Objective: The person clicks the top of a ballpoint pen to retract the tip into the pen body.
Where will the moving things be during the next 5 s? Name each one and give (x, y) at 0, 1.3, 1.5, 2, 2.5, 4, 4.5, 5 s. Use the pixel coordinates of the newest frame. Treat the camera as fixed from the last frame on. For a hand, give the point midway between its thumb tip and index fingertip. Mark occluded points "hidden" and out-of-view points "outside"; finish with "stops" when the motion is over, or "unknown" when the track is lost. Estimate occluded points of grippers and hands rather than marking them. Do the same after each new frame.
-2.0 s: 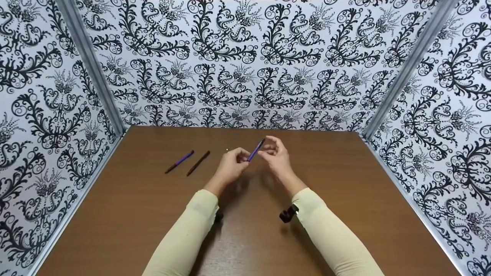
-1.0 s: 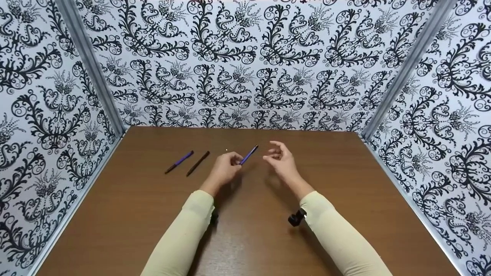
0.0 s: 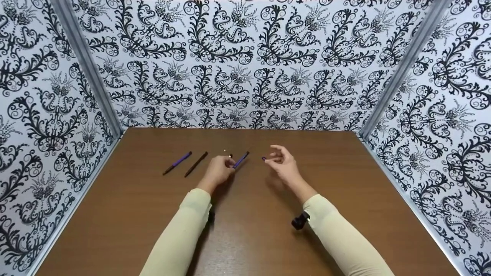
blue ballpoint pen: (264, 159) (264, 159) (264, 159) (264, 159) (264, 159) (264, 159) (264, 159) (270, 169)
right hand: (270, 156) (272, 159) (272, 159) (272, 160) (273, 160) (278, 169) (279, 173) (278, 174)

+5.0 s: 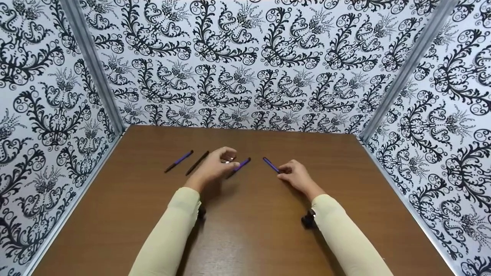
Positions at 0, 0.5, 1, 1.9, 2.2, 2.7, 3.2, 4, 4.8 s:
blue ballpoint pen: (275, 168) (275, 168) (275, 169) (273, 163) (271, 160) (269, 154) (264, 154) (258, 153) (255, 152)
left hand: (239, 161) (239, 162) (239, 162) (241, 159) (242, 157) (248, 152) (254, 147) stops
right hand: (279, 175) (280, 175) (281, 175) (279, 170) (278, 168) (274, 163) (268, 163) (263, 163) (261, 162)

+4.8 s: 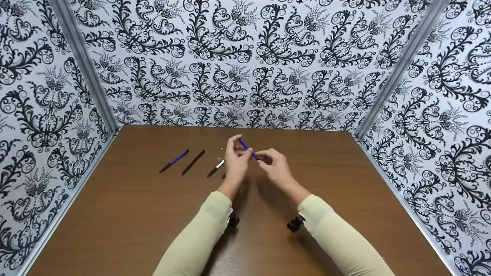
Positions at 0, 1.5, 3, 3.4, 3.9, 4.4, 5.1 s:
blue ballpoint pen: (251, 152) (248, 151) (261, 153) (267, 155) (270, 157) (270, 163) (270, 165)
left hand: (248, 144) (245, 144) (238, 145) (232, 146) (227, 148) stops
right hand: (257, 161) (256, 161) (269, 163) (274, 164) (277, 165) (279, 171) (278, 171)

